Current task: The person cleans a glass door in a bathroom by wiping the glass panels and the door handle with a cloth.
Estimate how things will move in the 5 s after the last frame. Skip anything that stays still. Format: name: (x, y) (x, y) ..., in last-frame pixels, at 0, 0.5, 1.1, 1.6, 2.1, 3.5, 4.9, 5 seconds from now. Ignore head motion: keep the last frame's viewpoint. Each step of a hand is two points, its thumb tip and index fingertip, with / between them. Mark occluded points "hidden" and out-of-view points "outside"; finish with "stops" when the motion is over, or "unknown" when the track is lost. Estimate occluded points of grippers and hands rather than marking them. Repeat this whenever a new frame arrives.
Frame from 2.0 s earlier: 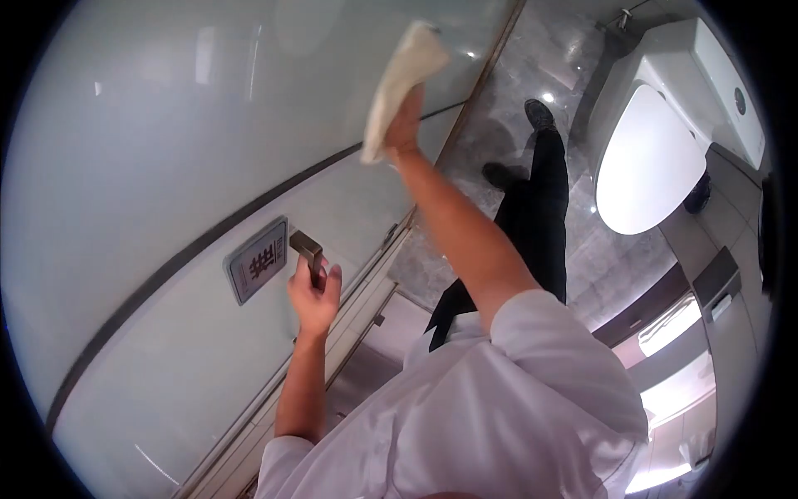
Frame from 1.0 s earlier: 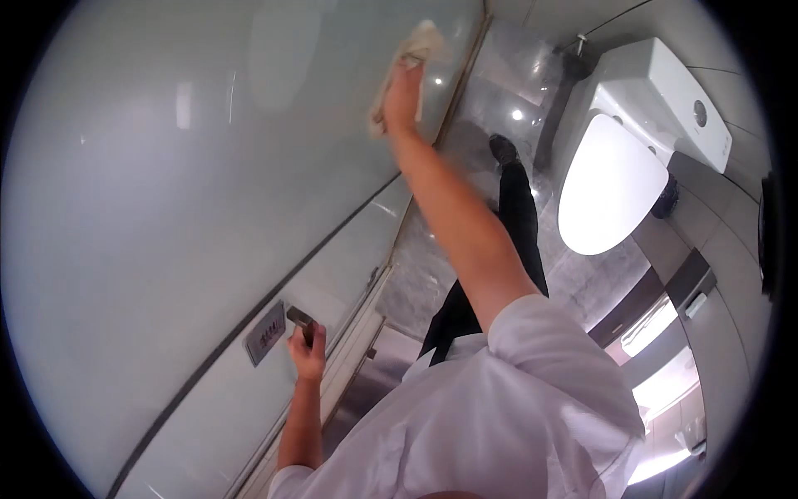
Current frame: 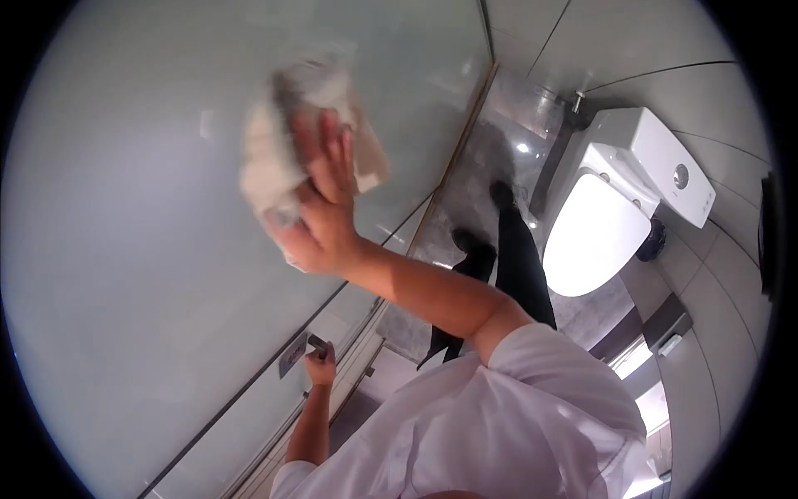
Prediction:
beige cleaning cloth: (309, 147) (439, 93) outside (460, 71) (408, 147) (325, 345) (325, 332) (319, 348)
frosted glass door with bar handle: (256, 424) (256, 419) (269, 404) (266, 417) (255, 426) (264, 421) (245, 424) (243, 425)
left hand: (327, 343)/(328, 359) (327, 343)/(327, 356) (328, 345)/(326, 360) (329, 344)/(328, 359) (329, 344)/(327, 347) (331, 347)/(328, 338) (336, 353)/(333, 346) (336, 355)/(332, 347)
right hand: (282, 200)/(282, 145) (445, 78)/(440, 73) outside (461, 62)/(452, 61) (414, 99)/(390, 97) (305, 340)/(298, 329) (312, 327)/(310, 322) (304, 342)/(301, 336)

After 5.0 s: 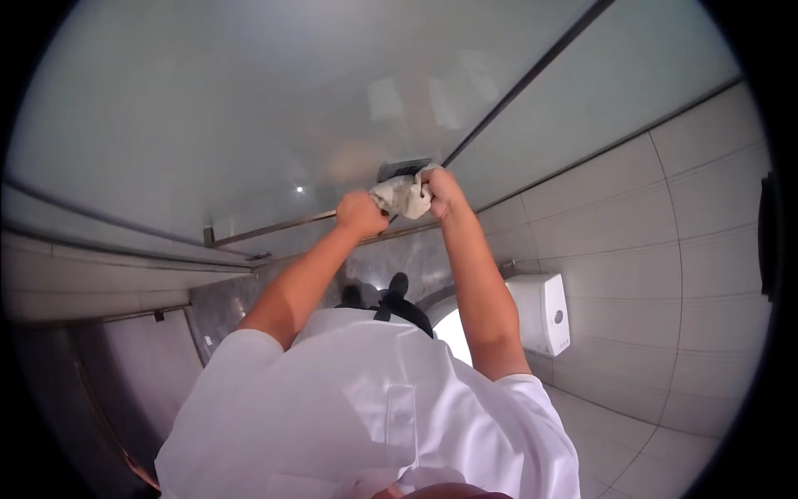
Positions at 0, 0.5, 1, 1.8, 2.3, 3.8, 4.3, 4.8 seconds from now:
beige cleaning cloth: (403, 195) (406, 198) (514, 245) (611, 95) (549, 154) (544, 288) (549, 294) (551, 212)
frosted glass door with bar handle: (274, 125) (316, 89) (350, 89) (334, 71) (358, 72) (423, 77) stops
left hand: (381, 217)/(372, 211) (382, 215)/(372, 203) (371, 210)/(364, 199) (371, 213)/(364, 202) (379, 211)/(374, 205) (539, 253)/(535, 264) (559, 273)/(557, 267) (529, 194)/(540, 206)
right hand: (417, 177)/(412, 172) (417, 185)/(413, 178) (535, 263)/(526, 236) (608, 87)/(630, 76) (575, 151)/(572, 147) (560, 300)/(555, 282) (574, 314)/(562, 291) (535, 228)/(544, 207)

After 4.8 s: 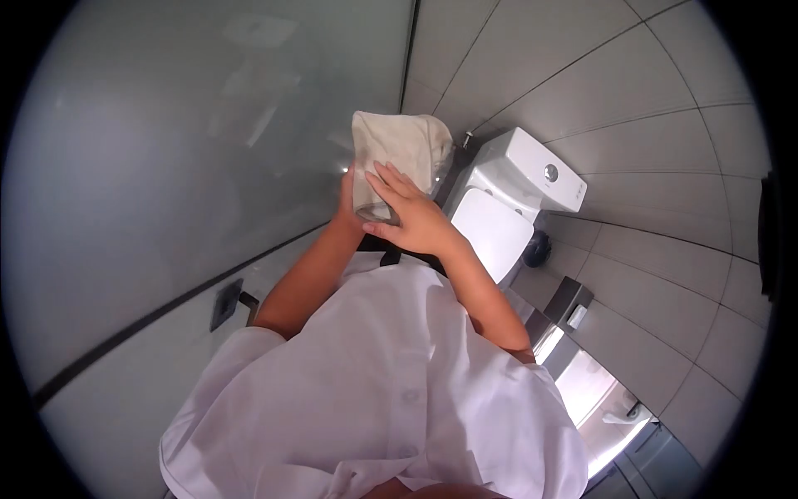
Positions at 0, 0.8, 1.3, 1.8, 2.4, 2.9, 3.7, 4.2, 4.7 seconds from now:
beige cleaning cloth: (397, 156) outside (370, 2) hidden hidden hidden hidden hidden (360, 111)
right hand: (377, 221)/(371, 178) (497, 152)/(487, 142) (476, 159)/(466, 152) (471, 167)/(462, 162) (469, 159)/(460, 154) (471, 163)/(462, 159) (453, 158)/(446, 154) (453, 138)/(445, 137) (461, 180)/(453, 174)

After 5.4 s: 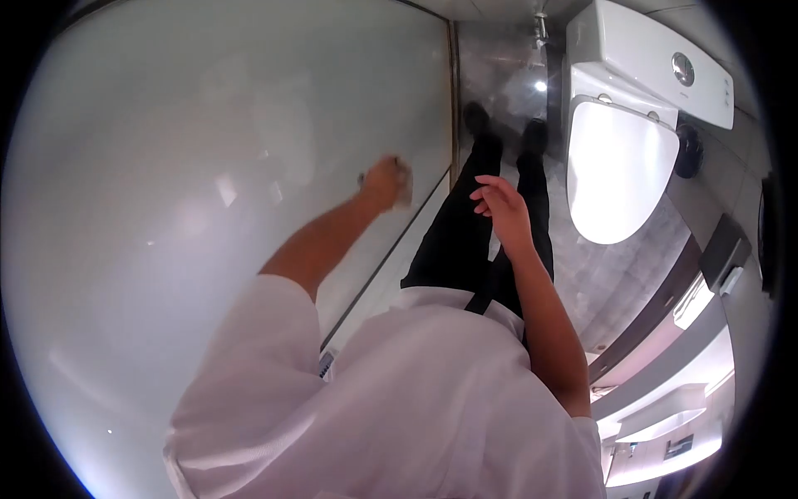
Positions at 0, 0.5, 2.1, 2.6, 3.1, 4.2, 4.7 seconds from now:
beige cleaning cloth: (391, 183) (383, 127) (386, 250) (409, 311) (438, 390) (428, 392) (426, 395)
ribbed glass door with dark frame: hidden hidden hidden (389, 491) (389, 491) (389, 491) (427, 449)
left hand: (389, 186)/(396, 163) (385, 148)/(397, 121) (393, 262)/(395, 245) unknown
right hand: (487, 189)/(477, 180) (503, 194)/(494, 185) (490, 305)/(483, 296) unknown

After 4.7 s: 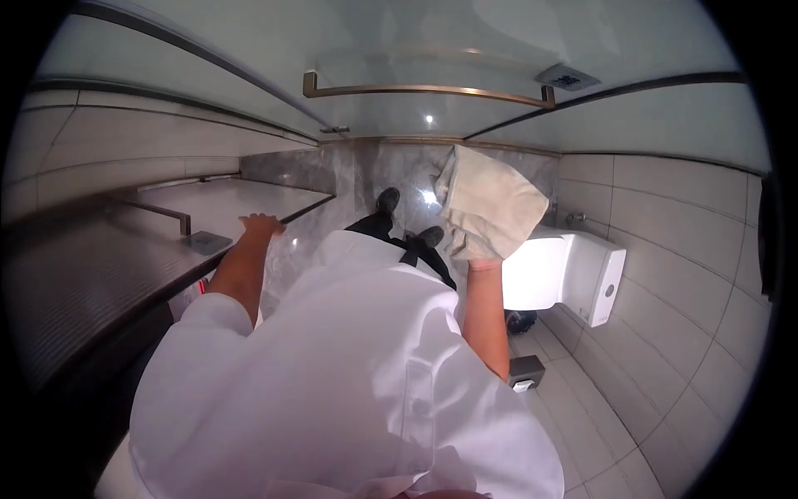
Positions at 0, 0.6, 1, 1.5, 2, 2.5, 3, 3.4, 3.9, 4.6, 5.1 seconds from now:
beige cleaning cloth: (490, 203) (487, 73) (467, 70) (425, 68) (371, 54) (548, 42) (324, 3) outside (280, 69) (352, 64) (424, 6)
frosted glass door with bar handle: (405, 50) (405, 50) (441, 26) (441, 14) (448, 6) (454, 14) (448, 20) (432, 20) (427, 1) outside (430, 18)
ribbed glass door with dark frame: (131, 256) (81, 316) stops
left hand: (280, 228)/(271, 220) (303, 163)/(305, 145) (354, 104)/(352, 90) (360, 101)/(358, 85) (365, 100)/(361, 81) (368, 94)/(367, 80) (362, 94)/(362, 77) (359, 98)/(359, 79) (360, 93)/(361, 80) (361, 104)/(360, 77) (364, 96)/(361, 78)
right hand: (516, 207)/(486, 182) (488, 64)/(482, 56) (471, 84)/(467, 67) (446, 66)/(438, 58) (396, 30)/(383, 36) (579, 24)/(555, 14) outside outside (293, 36)/(282, 42) (388, 38)/(368, 41) (485, 8)/outside

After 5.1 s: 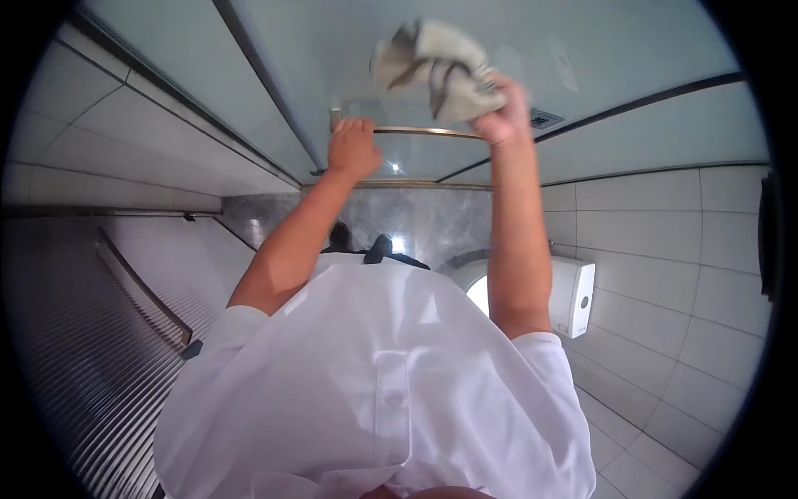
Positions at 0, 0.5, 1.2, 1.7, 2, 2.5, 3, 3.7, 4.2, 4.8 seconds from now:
beige cleaning cloth: (439, 69) (533, 62) (592, 135) (592, 138) (598, 133) (526, 97) (578, 81) (485, 111) (503, 95) (465, 114)
frosted glass door with bar handle: (430, 75) (423, 60) (433, 78) (433, 78) (433, 78) (433, 78) (433, 78) (414, 41) (400, 43) (403, 44)
left hand: (371, 142)/(369, 126) (394, 149)/(401, 125) (575, 485)/(612, 463) (586, 452)/(613, 441) (580, 421)/(601, 416) (571, 404)/(585, 404) (550, 254)/(554, 261) (429, 146)/(415, 139) (416, 151)/(415, 144) (418, 150)/(416, 142)
right hand: (487, 74)/(460, 60) (575, 80)/(556, 59) (615, 162)/(610, 142) (609, 158)/(607, 138) (609, 153)/(611, 142) (490, 118)/(510, 78) (533, 96)/(565, 59) (448, 122)/(457, 106) (458, 106)/(482, 82) (443, 126)/(450, 105)

